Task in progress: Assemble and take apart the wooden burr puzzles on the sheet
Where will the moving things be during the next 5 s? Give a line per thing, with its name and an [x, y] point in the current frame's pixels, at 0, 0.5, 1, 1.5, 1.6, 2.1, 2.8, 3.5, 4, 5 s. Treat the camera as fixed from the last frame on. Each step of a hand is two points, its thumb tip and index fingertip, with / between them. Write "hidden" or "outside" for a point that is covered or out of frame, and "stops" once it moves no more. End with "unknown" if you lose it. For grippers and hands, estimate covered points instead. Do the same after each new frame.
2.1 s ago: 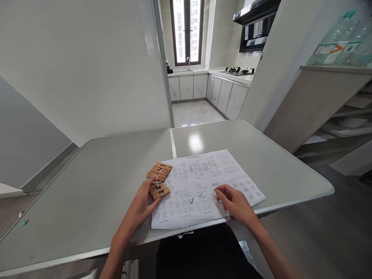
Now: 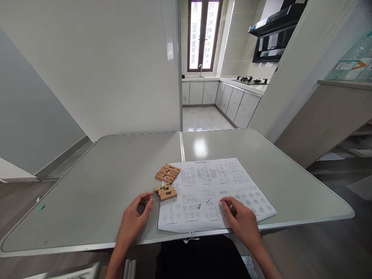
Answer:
dark brown wooden burr puzzle: [168, 174] [168, 174] [168, 174] [168, 174] [168, 174] [168, 174] [168, 174] [168, 174] [177, 175] [196, 178]
left hand: [152, 199]/[153, 195] [153, 199]/[153, 195] [153, 201]/[154, 195] [152, 200]/[153, 195] [152, 200]/[153, 195] [152, 201]/[153, 196] [153, 200]/[154, 196] [162, 191]/[160, 183] unknown

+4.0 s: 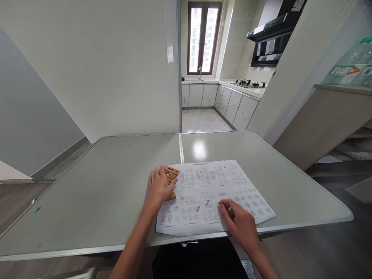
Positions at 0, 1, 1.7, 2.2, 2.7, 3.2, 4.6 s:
dark brown wooden burr puzzle: [177, 177] [195, 180] [205, 199] [203, 199] [202, 198] [201, 213] [206, 197]
right hand: [222, 205]/[219, 208] [221, 205]/[219, 207] [217, 199]/[215, 199] [211, 195]/[214, 198] [211, 200]/[210, 206] [208, 217]/[213, 230] [214, 205]/[208, 190]

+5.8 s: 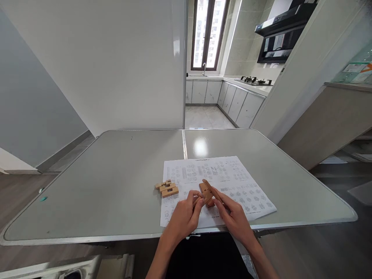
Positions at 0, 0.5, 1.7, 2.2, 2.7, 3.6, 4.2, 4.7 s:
dark brown wooden burr puzzle: [208, 193] [210, 193] [211, 195] [210, 197] [210, 197] [201, 190] stops
left hand: [203, 199]/[204, 201] [205, 201]/[204, 211] [205, 202]/[206, 209] [205, 203]/[206, 210] [206, 203]/[208, 207] [196, 195]/[198, 197] stops

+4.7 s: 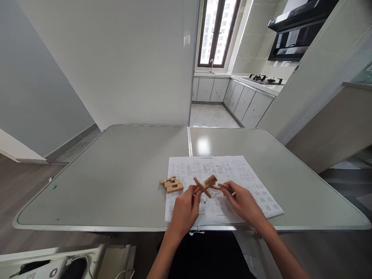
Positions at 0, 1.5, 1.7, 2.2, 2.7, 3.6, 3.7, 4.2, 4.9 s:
dark brown wooden burr puzzle: [206, 186] [220, 198] [218, 200] [216, 203] [219, 206] [247, 165] [247, 164] [247, 162] [243, 163]
left hand: [201, 192]/[203, 194] [209, 200]/[210, 202] [209, 199]/[210, 202] [209, 200]/[211, 202] [209, 198]/[209, 204] [206, 196]/[207, 195] [206, 196]/[207, 196] [206, 197]/[208, 199] [207, 196]/[209, 200]
right hand: [222, 188]/[222, 191] [221, 184]/[221, 193] [218, 186]/[218, 195] [214, 193]/[212, 194] [219, 192]/[216, 197] [251, 162]/[255, 165] [251, 161]/[256, 163] [249, 160]/[254, 161] [241, 163]/[247, 162]

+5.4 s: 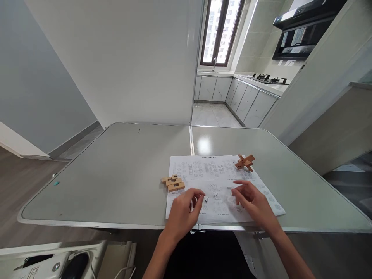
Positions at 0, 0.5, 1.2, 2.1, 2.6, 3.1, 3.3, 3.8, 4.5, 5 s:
light wooden burr puzzle: [173, 183] [174, 183] [201, 194] [212, 196] [213, 198] [206, 195] [204, 195] [205, 193] [205, 192] [198, 192]
left hand: [202, 196]/[205, 197] [173, 190]/[166, 176] [202, 202]/[194, 185] [202, 202]/[206, 195] [202, 200]/[203, 195] [202, 200]/[200, 200] [194, 193]/[193, 193] [194, 192]/[195, 195] [201, 199]/[201, 198] [199, 197]/[199, 193]
right hand: [234, 189]/[234, 184] [229, 200]/[225, 200] [227, 199]/[224, 200] [213, 207]/[217, 193] [219, 214]/[221, 192] [204, 206]/[203, 185] [203, 203]/[206, 181] [207, 199]/[209, 182] [199, 196]/[204, 191] [206, 196]/[200, 188]

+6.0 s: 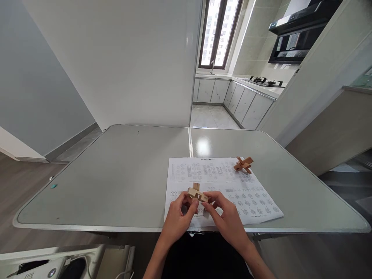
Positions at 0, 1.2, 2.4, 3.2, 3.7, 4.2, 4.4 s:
light wooden burr puzzle: [197, 194] [197, 197] [196, 195] [192, 193] [200, 196] [206, 201] [204, 202]
left hand: [199, 199]/[199, 204] [199, 202]/[198, 207] [189, 192]/[191, 208] [187, 190]/[191, 198] [195, 195]/[196, 200] [199, 200]/[200, 207] [200, 202]/[202, 207]
right hand: [204, 202]/[202, 197] [206, 206]/[202, 202] [198, 206]/[198, 205] [215, 208]/[215, 197] [210, 208]/[210, 191] [223, 196]/[208, 195] [216, 198]/[204, 194]

